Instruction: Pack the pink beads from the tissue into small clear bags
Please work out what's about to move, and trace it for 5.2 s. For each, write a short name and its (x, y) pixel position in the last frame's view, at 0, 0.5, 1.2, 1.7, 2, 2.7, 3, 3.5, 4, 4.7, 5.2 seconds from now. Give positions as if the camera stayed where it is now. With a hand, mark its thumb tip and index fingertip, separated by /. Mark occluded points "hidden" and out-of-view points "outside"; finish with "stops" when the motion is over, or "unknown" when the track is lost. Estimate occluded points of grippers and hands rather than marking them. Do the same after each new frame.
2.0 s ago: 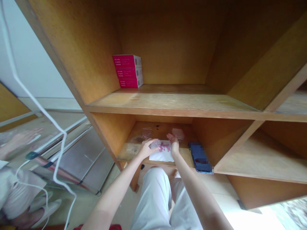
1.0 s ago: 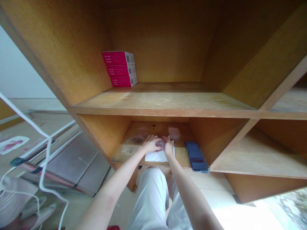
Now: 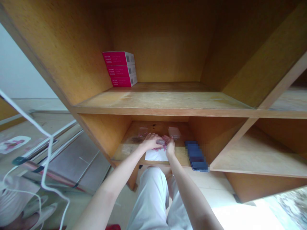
small clear plastic bag: (161, 141) (161, 141) (158, 142) (152, 141) (151, 138) (152, 138) (152, 141) (150, 148) (152, 152) (152, 155) (152, 156)
left hand: (163, 147)/(163, 141) (164, 145)/(164, 141) (160, 145)/(159, 142) (156, 146)/(155, 138) (156, 142)/(152, 134) (148, 139)/(143, 134) (144, 139)/(145, 137) (144, 144)/(146, 146) (148, 147)/(148, 147) (148, 149)/(147, 149) (149, 149)/(150, 150)
right hand: (172, 137)/(164, 136) (172, 137)/(164, 137) (172, 138)/(165, 137) (169, 138)/(167, 135) (159, 138)/(159, 136) (158, 139)/(158, 140) (158, 140)/(158, 139) (155, 144)/(156, 144) (155, 145)/(155, 146) (154, 146)/(155, 148) (151, 147)/(151, 150)

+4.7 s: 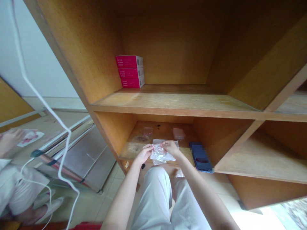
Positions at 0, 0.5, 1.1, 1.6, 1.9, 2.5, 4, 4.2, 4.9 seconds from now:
small clear plastic bag: (158, 154) (158, 155) (158, 157) (158, 157) (158, 157) (161, 155) (168, 133) (177, 131) (178, 132)
right hand: (160, 145)/(161, 147) (158, 146)/(158, 149) (156, 148)/(156, 151) (156, 148)/(156, 150) (155, 148)/(156, 150) (161, 146)/(160, 149) (172, 132)/(169, 130) (178, 127)/(177, 126) (178, 129)/(177, 129)

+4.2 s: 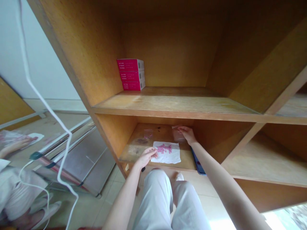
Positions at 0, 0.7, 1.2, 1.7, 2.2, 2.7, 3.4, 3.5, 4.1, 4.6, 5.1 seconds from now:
small clear plastic bag: (148, 134) (148, 134) (148, 134) (148, 134) (148, 134) (148, 134) (149, 132) (149, 132) (147, 129) (148, 132) (149, 143)
left hand: (156, 151)/(156, 152) (156, 150)/(157, 151) (155, 150)/(156, 151) (155, 150)/(156, 150) (154, 149)/(155, 149) (152, 137)/(153, 137) (154, 134)/(155, 132) (153, 134)/(155, 132) (149, 132)/(150, 132) (145, 133)/(145, 134) (146, 142)/(145, 143)
right hand: (179, 129)/(178, 128) (179, 131)/(178, 131) (180, 134)/(179, 130) (178, 130)/(176, 128) (175, 142)/(172, 140) (175, 144)/(172, 143) (175, 144)/(172, 142) (175, 144)/(172, 142) (175, 144)/(172, 142) (175, 143)/(173, 142) (160, 141)/(158, 140)

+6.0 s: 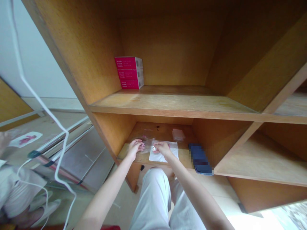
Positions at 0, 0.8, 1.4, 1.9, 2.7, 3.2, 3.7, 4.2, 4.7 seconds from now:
left hand: (143, 143)/(141, 141) (150, 146)/(150, 150) (149, 148)/(149, 151) (148, 148)/(148, 150) (147, 146)/(146, 150) (151, 152)/(150, 140) (153, 151)/(152, 140) stops
right hand: (153, 145)/(153, 146) (153, 149)/(150, 151) (153, 148)/(152, 152) (153, 147)/(152, 149) (153, 147)/(147, 148) (149, 146)/(152, 150) (150, 147)/(150, 147) (155, 150)/(151, 145) (157, 143)/(155, 143)

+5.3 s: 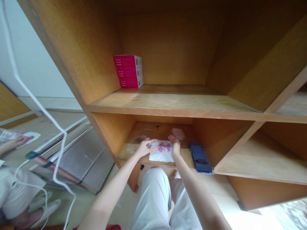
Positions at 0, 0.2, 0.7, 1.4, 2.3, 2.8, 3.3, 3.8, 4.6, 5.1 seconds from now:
small clear plastic bag: (153, 145) (155, 145) (163, 143) (166, 142) (151, 142) (144, 139) (144, 138) (144, 139) (145, 138) (160, 139)
left hand: (157, 150)/(156, 140) (159, 150)/(159, 141) (166, 150)/(166, 142) (169, 151)/(168, 141) (155, 145)/(154, 138) (148, 139)/(147, 137) (148, 139)/(147, 137) (148, 139)/(148, 138) (145, 135)/(147, 135) (156, 137)/(159, 137)

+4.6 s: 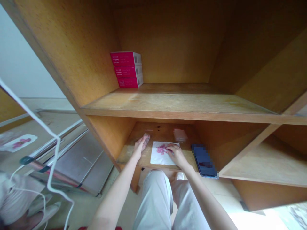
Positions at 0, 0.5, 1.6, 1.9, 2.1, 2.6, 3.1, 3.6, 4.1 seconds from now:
small clear plastic bag: (145, 141) (161, 141) (166, 150) (165, 152) (165, 154) (164, 157) (165, 155) (165, 155) (180, 132)
left hand: (145, 137)/(148, 137) (158, 140)/(161, 139) (162, 145)/(163, 147) (162, 146)/(162, 149) (164, 147)/(164, 150) (165, 148)/(164, 150) (163, 149)/(165, 150) (162, 147)/(164, 142) (146, 144)/(146, 140)
right hand: (168, 151)/(165, 149) (164, 143)/(163, 140) (171, 145)/(170, 148) (170, 147)/(169, 148) (168, 148)/(167, 149) (165, 148)/(165, 149) (169, 149)/(165, 151) (170, 155)/(167, 149) (181, 130)/(181, 126)

